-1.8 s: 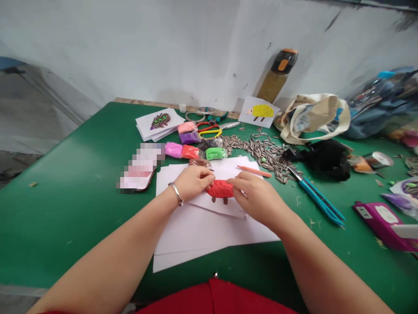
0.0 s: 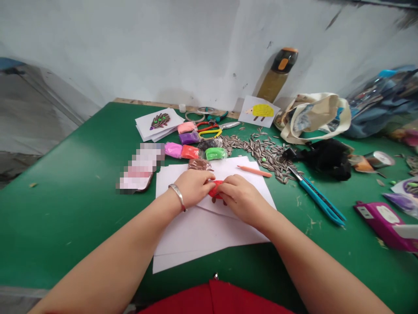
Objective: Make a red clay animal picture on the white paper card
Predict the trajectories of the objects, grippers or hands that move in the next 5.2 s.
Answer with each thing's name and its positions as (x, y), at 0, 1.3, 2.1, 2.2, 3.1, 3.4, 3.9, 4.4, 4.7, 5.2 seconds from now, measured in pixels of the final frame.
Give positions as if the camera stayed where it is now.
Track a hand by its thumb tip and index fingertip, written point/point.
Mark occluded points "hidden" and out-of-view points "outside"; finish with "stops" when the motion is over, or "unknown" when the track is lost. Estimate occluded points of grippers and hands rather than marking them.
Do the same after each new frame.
left hand: (216, 183)/(215, 188) (216, 185)/(215, 188) (215, 184)/(215, 187) (216, 184)/(216, 187) (214, 185)/(216, 186) (215, 185)/(216, 187) (215, 186)/(215, 187) (215, 186)/(216, 186) (215, 193)/(217, 199) (213, 206)/(215, 201)
right hand: (225, 192)/(217, 198) (220, 195)/(212, 199) (219, 196)/(213, 202) (219, 196)/(213, 202) (225, 197)/(214, 202) (226, 195)/(218, 201) (225, 194)/(216, 200) (225, 196)/(216, 201) (230, 190)/(224, 197) (234, 183)/(230, 189)

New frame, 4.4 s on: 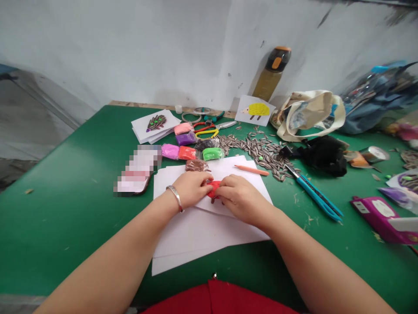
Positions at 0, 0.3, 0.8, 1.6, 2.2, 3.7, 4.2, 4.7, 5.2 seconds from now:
sunflower seed: hidden hidden hidden (228, 180) hidden hidden hidden hidden (220, 197)
left hand: (213, 187)/(214, 186) (213, 193)/(215, 199) (211, 206)/(213, 201) (214, 202)/(222, 192) (215, 203)/(218, 193) (213, 201)/(215, 202) (211, 201)/(217, 201) (213, 203)/(218, 201) (214, 207)/(218, 199)
right hand: (222, 195)/(214, 201) (228, 189)/(222, 197) (232, 183)/(228, 189) (235, 179)/(233, 188) (228, 185)/(221, 191) (221, 193)/(213, 195) (223, 193)/(216, 195) (229, 190)/(225, 194) (228, 198)/(228, 206)

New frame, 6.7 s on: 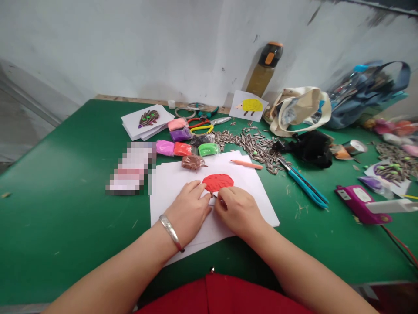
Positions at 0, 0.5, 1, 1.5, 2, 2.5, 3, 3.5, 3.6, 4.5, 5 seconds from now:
sunflower seed: (215, 196) (215, 198) (214, 199) (213, 196) (213, 198) (213, 199) (221, 191) (225, 175) (225, 178) (227, 185) (225, 187)
left hand: (212, 204)/(213, 198) (212, 203)/(212, 199) (212, 203)/(211, 200) (210, 202)/(211, 202) (210, 203)/(212, 202) (210, 204)/(210, 203) (209, 203)/(210, 202) (211, 197)/(211, 197) (211, 198)/(212, 195) (223, 202)/(223, 188) (224, 201)/(223, 188)
right hand: (223, 198)/(224, 207) (221, 199)/(223, 208) (221, 200)/(223, 209) (221, 196)/(222, 206) (220, 198)/(220, 207) (220, 200)/(221, 209) (227, 192)/(227, 198) (233, 180)/(228, 181) (234, 181)/(227, 182) (234, 187)/(236, 193) (232, 189)/(232, 195)

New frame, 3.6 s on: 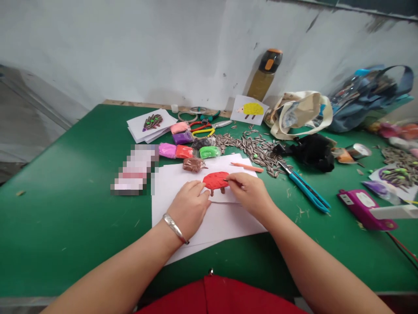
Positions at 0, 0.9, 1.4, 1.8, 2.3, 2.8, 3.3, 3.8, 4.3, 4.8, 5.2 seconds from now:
sunflower seed: (225, 180) (227, 187) (225, 189) (225, 189) (226, 190) (223, 190) (223, 189) (224, 187) (225, 188) (227, 188) (232, 184)
left hand: (211, 199)/(212, 197) (223, 204)/(223, 190) (223, 203)/(223, 190) (223, 203)/(223, 191) (223, 203)/(223, 191) (220, 202)/(221, 191) (220, 202)/(221, 191) (222, 204)/(222, 191) (223, 204)/(222, 191) (206, 186)/(208, 178) (209, 189)/(209, 180)
right hand: (233, 183)/(227, 184) (233, 189)/(235, 196) (232, 191)/(231, 197) (232, 192)/(233, 198) (232, 193)/(233, 199) (229, 194)/(230, 200) (228, 192)/(230, 198) (231, 192)/(233, 198) (230, 192)/(233, 198) (232, 192)/(237, 197) (238, 188)/(240, 194)

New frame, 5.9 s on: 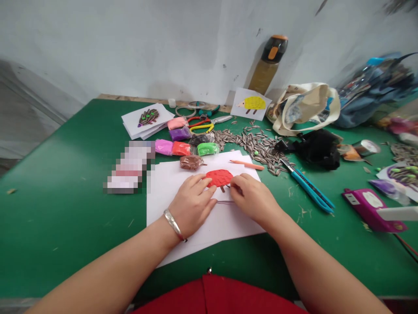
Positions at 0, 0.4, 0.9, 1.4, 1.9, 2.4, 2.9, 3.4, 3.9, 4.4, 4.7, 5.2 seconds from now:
sunflower seed: (229, 185) (230, 174) (227, 168) (227, 169) (226, 169) (223, 173) (230, 171) (226, 177) (224, 180) (223, 185) stops
right hand: (236, 188)/(235, 192) (237, 177)/(232, 179) (234, 168)/(229, 170) (233, 168)/(228, 170) (232, 168)/(227, 171) (231, 172)/(226, 176) (235, 171)/(229, 174) (234, 176)/(229, 181) (230, 183)/(227, 187) (230, 186)/(224, 188) (231, 186)/(225, 190) (232, 188)/(226, 191)

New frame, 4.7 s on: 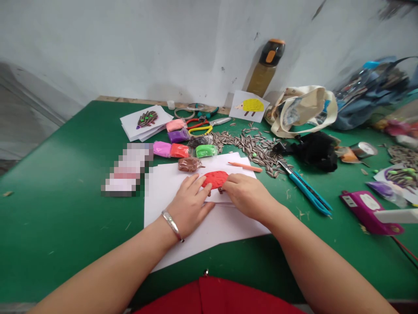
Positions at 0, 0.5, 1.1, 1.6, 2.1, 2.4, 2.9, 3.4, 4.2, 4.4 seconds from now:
sunflower seed: (221, 188) (221, 189) (221, 190) (221, 189) (220, 190) (223, 183) (221, 186) (210, 188) stops
right hand: (229, 189)/(223, 192) (230, 190)/(224, 193) (229, 191)/(224, 195) (229, 190)/(223, 193) (229, 192)/(224, 196) (231, 185)/(226, 190) (228, 186)/(225, 190) (217, 191)/(207, 188) stops

